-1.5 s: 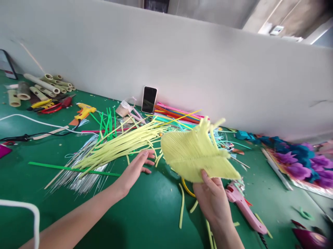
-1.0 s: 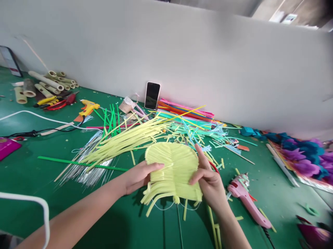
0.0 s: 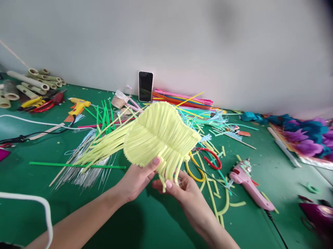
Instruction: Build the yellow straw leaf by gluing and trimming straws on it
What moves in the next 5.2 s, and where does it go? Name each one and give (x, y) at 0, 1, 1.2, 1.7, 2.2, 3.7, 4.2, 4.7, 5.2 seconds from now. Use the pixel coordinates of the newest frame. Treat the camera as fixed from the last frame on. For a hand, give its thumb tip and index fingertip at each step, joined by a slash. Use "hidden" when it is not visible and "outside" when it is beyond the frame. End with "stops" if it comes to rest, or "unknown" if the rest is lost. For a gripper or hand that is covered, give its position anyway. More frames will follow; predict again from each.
yellow straw leaf: (160, 138) (162, 141) (161, 139) (162, 141) (160, 140) (153, 138) stops
pink hot glue gun: (248, 183) (248, 183) (248, 183) (248, 183) (248, 183) (251, 178) (233, 169) (214, 159) (195, 149)
left hand: (162, 157)/(163, 158) (164, 159)/(162, 142) (162, 156)/(162, 144) (159, 152)/(164, 149) (156, 151)/(167, 150) (156, 144)/(165, 143) (157, 145)/(167, 145) stops
right hand: (163, 181)/(160, 173) (162, 173)/(161, 170) (166, 172)/(163, 169) (163, 177)/(159, 170) (162, 177)/(159, 169) (249, 186)/(254, 179) unknown

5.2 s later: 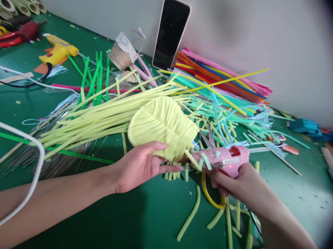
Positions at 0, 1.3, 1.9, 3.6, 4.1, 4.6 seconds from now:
pink hot glue gun: (223, 160) (222, 161) (221, 161) hidden (257, 181) hidden

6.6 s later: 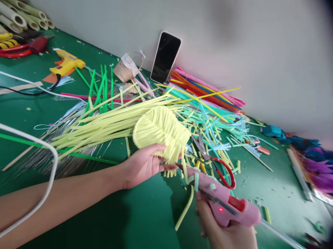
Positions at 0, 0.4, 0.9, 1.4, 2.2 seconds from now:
pink hot glue gun: (223, 200) (218, 195) (218, 195) (220, 197) (221, 197)
right hand: (196, 193)/(198, 206) (195, 193)/(197, 202) (196, 193)/(196, 198) (199, 195)/(201, 209) (198, 194)/(200, 202)

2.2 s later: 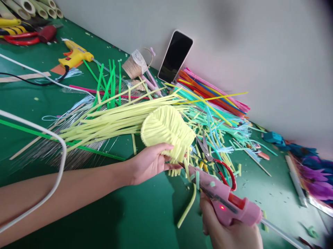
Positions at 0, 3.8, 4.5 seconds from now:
pink hot glue gun: (225, 199) (232, 203) (234, 179)
right hand: (203, 194)/(203, 202) (212, 198)/(215, 215) (217, 184)/(234, 204)

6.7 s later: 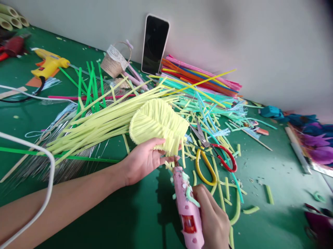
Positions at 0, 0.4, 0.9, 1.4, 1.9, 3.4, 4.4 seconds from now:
pink hot glue gun: (187, 206) (187, 206) (186, 206) (186, 205) (187, 207) (192, 209) (194, 208)
right hand: (187, 199)/(188, 204) (187, 198)/(189, 205) (186, 197)/(190, 208) (187, 199)/(192, 210) (189, 198)/(193, 212) (192, 204)/(197, 215) (191, 204)/(196, 208)

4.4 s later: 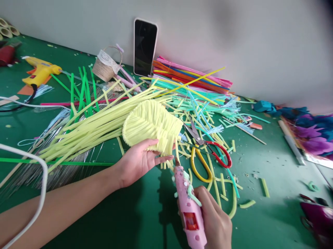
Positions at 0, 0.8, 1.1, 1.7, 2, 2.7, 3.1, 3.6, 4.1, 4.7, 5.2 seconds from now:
yellow straw leaf: (152, 126) (161, 129) (157, 131) (155, 135) (156, 137) (155, 140) (157, 142) (156, 143) (157, 144) (151, 133) (148, 133)
pink hot glue gun: (189, 205) (282, 208) stops
left hand: (159, 141)/(169, 141) (163, 153)/(158, 174) (174, 151)/(185, 152) (173, 156)/(155, 128) (175, 163)/(157, 134) (174, 166)/(155, 135) (175, 169)/(159, 138) (177, 176)/(163, 145) (184, 182)/(171, 151) (174, 164)/(160, 140) (171, 162)/(160, 141)
right hand: (186, 202)/(191, 206) (242, 204)/(239, 198) (179, 207)/(170, 185) (183, 182)/(182, 167) (183, 180)/(178, 176) (192, 187)/(190, 175) (188, 190)/(187, 181) (189, 191)/(185, 180) (188, 184)/(187, 179) (188, 187)/(189, 176) (169, 186)/(167, 184)

